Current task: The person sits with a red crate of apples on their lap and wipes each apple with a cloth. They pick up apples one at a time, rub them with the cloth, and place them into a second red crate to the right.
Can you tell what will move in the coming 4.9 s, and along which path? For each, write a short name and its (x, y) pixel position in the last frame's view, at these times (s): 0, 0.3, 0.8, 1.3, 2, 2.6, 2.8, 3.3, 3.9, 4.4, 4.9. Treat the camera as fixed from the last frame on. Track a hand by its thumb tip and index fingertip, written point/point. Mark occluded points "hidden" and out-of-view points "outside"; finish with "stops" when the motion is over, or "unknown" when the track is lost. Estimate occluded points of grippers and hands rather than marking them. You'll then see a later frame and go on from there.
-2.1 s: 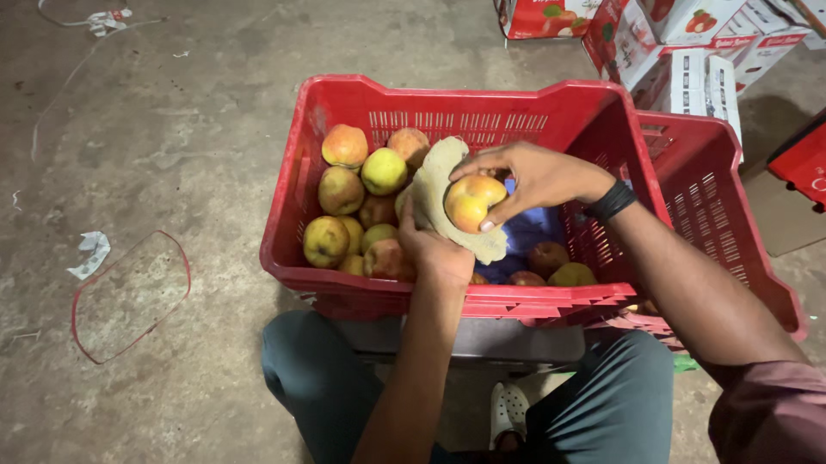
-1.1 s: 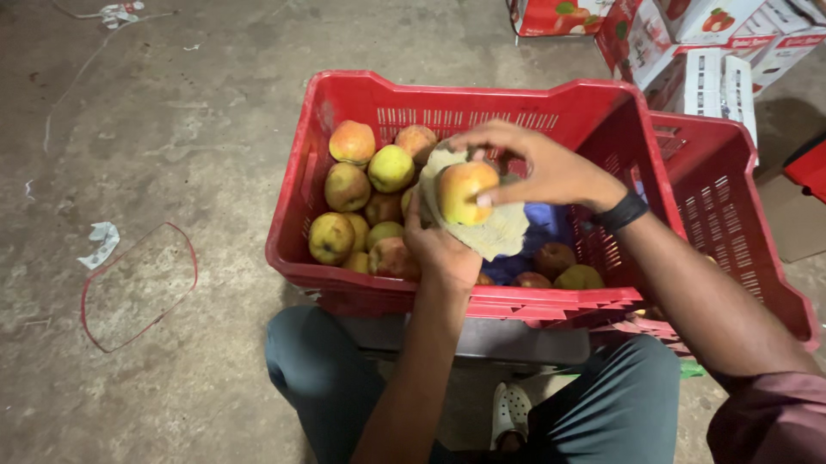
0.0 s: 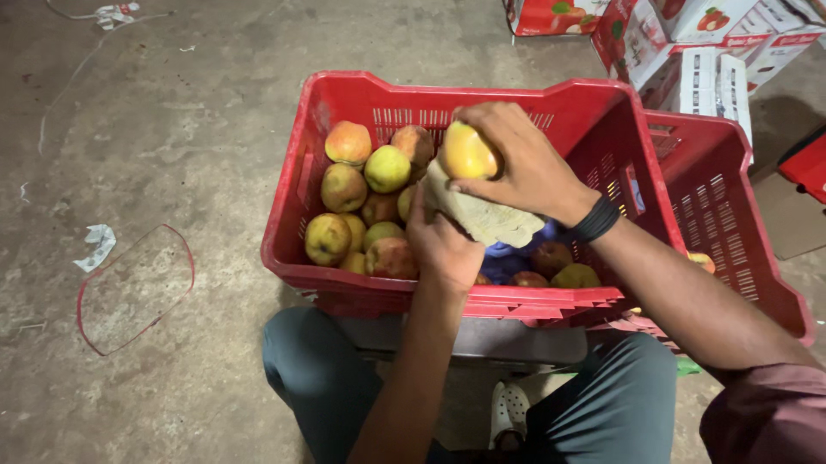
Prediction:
beige wiping cloth: (478, 210) (477, 224) (465, 231) (466, 226) (451, 181) (460, 231) (464, 235) (425, 191) (442, 174) (455, 197) (451, 205)
yellow-orange apple: (470, 152) (467, 184) (466, 206) (468, 194) (471, 214) (462, 203) (459, 199) (451, 205) (451, 201) (578, 72) hidden
left hand: (418, 188)/(447, 164) (410, 188)/(441, 162) (405, 196)/(439, 170) (406, 195)/(438, 167) (409, 194)/(449, 170) (411, 196)/(445, 171) (410, 191)/(442, 163) (392, 199)/(424, 164) (397, 196)/(432, 163) (396, 199)/(421, 168) (397, 200)/(426, 170)
right hand: (455, 191)/(458, 122) (470, 215)/(447, 148) (465, 235)/(441, 193) (465, 214)/(442, 154) (460, 227)/(443, 195) (474, 242)/(439, 172) (470, 231)/(441, 172) (459, 244)/(428, 180) (466, 234)/(434, 174) (565, 109)/(602, 44) (692, 121)/(712, 104)

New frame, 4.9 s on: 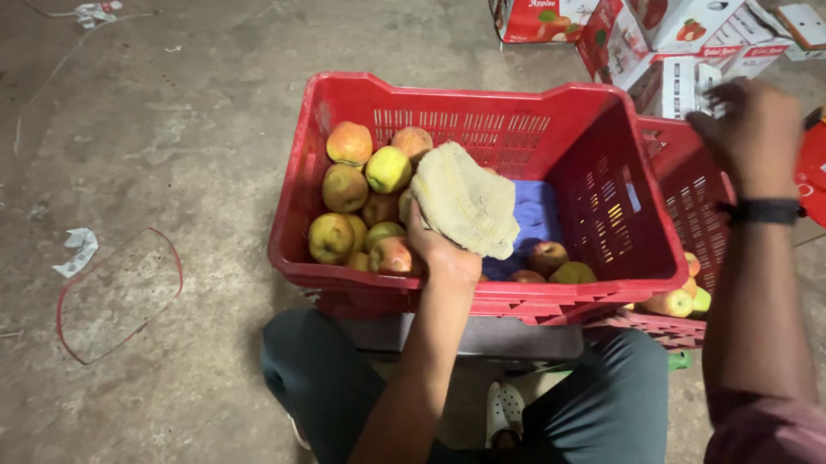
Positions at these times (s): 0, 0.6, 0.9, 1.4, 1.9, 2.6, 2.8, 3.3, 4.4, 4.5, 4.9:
beige wiping cloth: (465, 200) (469, 221) (469, 210) (477, 230) (482, 220) (465, 181) (484, 226) (471, 196) (478, 230) stops
yellow-green apple: (388, 170) (382, 166) (407, 134) (475, 197) (469, 188) (487, 208) (482, 193) (502, 217) (477, 193) (477, 197) (473, 198)
left hand: (412, 194)/(441, 165) (424, 202)/(453, 181) (423, 198)/(453, 175) (421, 194)/(454, 166) (416, 190)/(445, 161) (416, 193)/(455, 164) (413, 199)/(447, 168) (431, 198)/(469, 172) (425, 195)/(455, 171) (424, 192)/(460, 167) (417, 197)/(453, 166)
right hand: (697, 121)/(717, 104) (398, 188)/(378, 143) (413, 160)/(409, 114) (499, 228)/(473, 169) (500, 186)/(491, 150) (495, 217)/(484, 180) (492, 201)/(481, 161) (491, 212)/(486, 201) (490, 225)/(475, 169) (492, 223)/(482, 172) (489, 197)/(468, 164)

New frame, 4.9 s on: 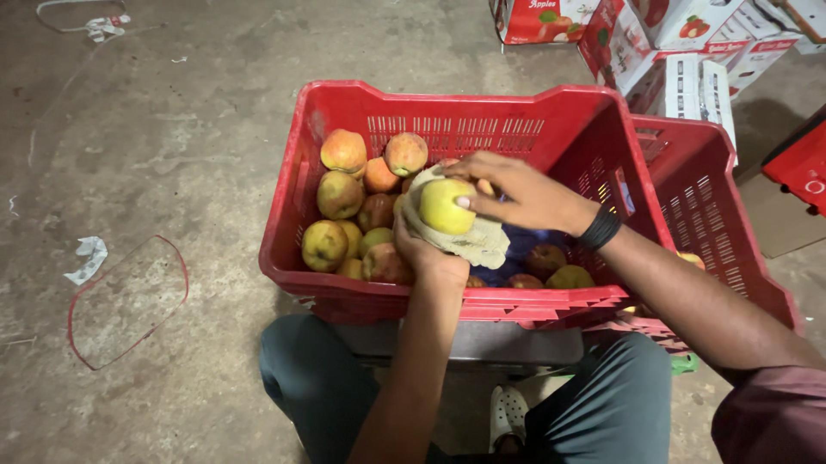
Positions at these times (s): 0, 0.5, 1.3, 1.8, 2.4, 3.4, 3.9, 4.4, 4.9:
beige wiping cloth: (462, 237) (433, 192) (438, 235) (432, 224) (448, 237) (425, 213) (447, 230) (438, 187) (428, 192)
yellow-green apple: (448, 206) (451, 215) (439, 204) (446, 208) (448, 208) (454, 195) (440, 195) (464, 227) (454, 215)
left hand: (398, 205)/(434, 173) (395, 203)/(428, 171) (386, 218)/(412, 179) (385, 213)/(413, 177) (390, 205)/(422, 171) (384, 215)/(411, 180) (384, 214)/(413, 180) (388, 212)/(422, 178) (389, 210)/(423, 173)
right hand: (463, 205)/(444, 172) (463, 203)/(450, 195) (450, 228)/(432, 178) (452, 205)/(440, 173) (463, 184)/(456, 175) (453, 226)/(436, 168) (457, 198)/(456, 133) (465, 237)/(438, 201) (466, 234)/(450, 187)

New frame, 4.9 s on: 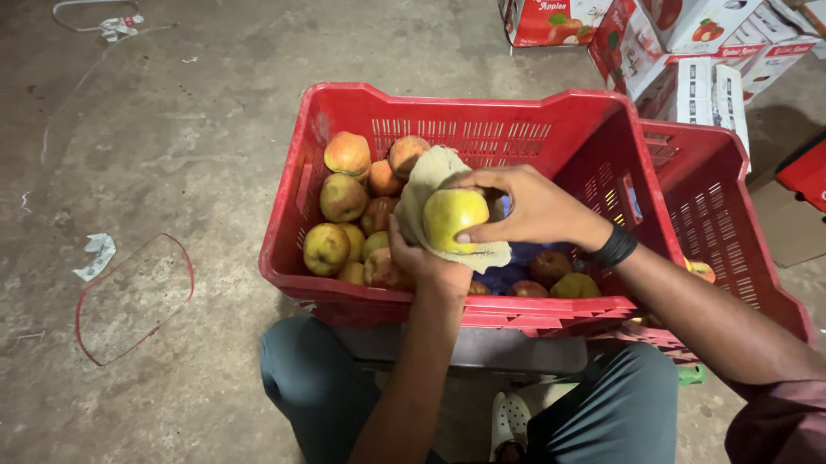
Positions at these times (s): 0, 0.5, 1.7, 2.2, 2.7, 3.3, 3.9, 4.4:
beige wiping cloth: (430, 196) (432, 230) (444, 225) (438, 226) (431, 195) (429, 197) (431, 219) (436, 216)
yellow-green apple: (456, 220) (450, 207) (466, 197) (458, 206) (462, 226) (462, 223) (463, 207) (467, 195)
right hand: (467, 240)/(452, 192) (460, 235)/(447, 174) (472, 224)/(456, 161) (471, 196)/(463, 165) (475, 248)/(443, 194) (469, 238)/(453, 192) (478, 237)/(464, 181) (466, 223)/(459, 166)

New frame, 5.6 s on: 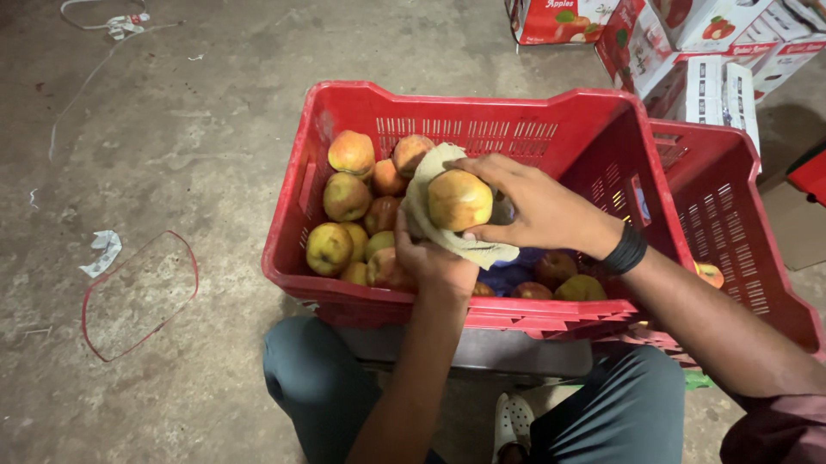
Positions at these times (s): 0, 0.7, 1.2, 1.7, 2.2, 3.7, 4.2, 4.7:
beige wiping cloth: (445, 232) (447, 229) (463, 224) (469, 217) (476, 208) (456, 219) (454, 214) (438, 238)
yellow-green apple: (458, 201) (470, 210) (477, 182) (493, 175) (742, 205) hidden hidden hidden
pink-red and yellow apple: hidden hidden hidden hidden hidden hidden (494, 152) (451, 221)
left hand: (401, 209)/(427, 177) (406, 211)/(437, 180) (412, 207)/(438, 180) (414, 201)/(440, 173) (420, 199)/(443, 174) (408, 214)/(435, 184) (403, 210)/(428, 180) (413, 206)/(444, 183)
right hand: (471, 235)/(455, 167) (473, 220)/(474, 179) (461, 219)/(492, 151) (484, 213)/(487, 147) (714, 216)/(757, 213) (488, 216)/(477, 192) (499, 178)/(495, 142) (468, 255)/(451, 191)

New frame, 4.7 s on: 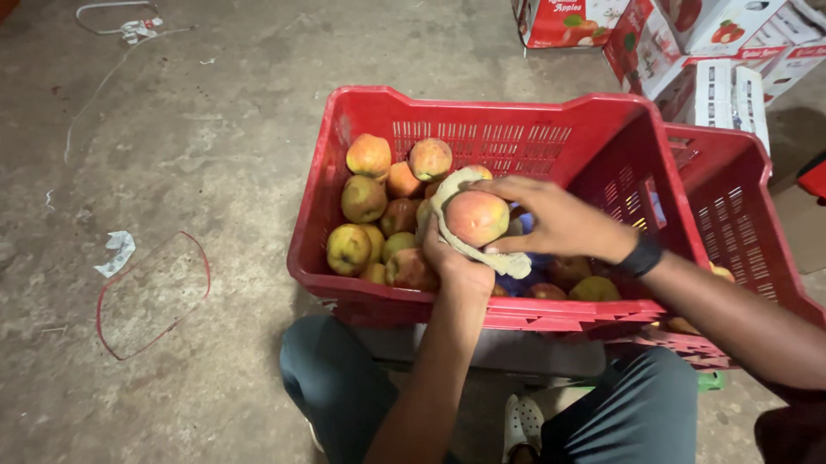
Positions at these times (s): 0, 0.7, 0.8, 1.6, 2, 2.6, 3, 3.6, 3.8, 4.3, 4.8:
beige wiping cloth: (458, 236) (466, 236) (463, 238) (474, 203) (471, 225) (461, 204) (462, 205) (502, 229) (489, 241) (507, 227) (506, 222)
pink-red and yellow apple: (476, 218) (490, 214) (484, 222) (493, 225) (492, 195) (487, 222) (511, 227) (501, 187) (506, 216) (517, 184) (523, 175)
left hand: (434, 204)/(464, 181) (428, 212)/(456, 186) (429, 214)/(459, 188) (440, 206)/(475, 183) (435, 210)/(456, 184) (431, 209)/(463, 181) (430, 207)/(455, 182) (461, 193)/(484, 170) (455, 197)/(480, 178) (462, 195)/(488, 177) (457, 200)/(486, 182)
right hand: (493, 251)/(476, 188) (494, 244)/(474, 185) (494, 248)/(469, 200) (495, 215)/(482, 211) (499, 225)/(484, 164) (507, 223)/(472, 187) (515, 258)/(483, 205) (501, 218)/(503, 157) (522, 251)/(494, 186) (515, 214)/(520, 150) (519, 207)/(517, 145)

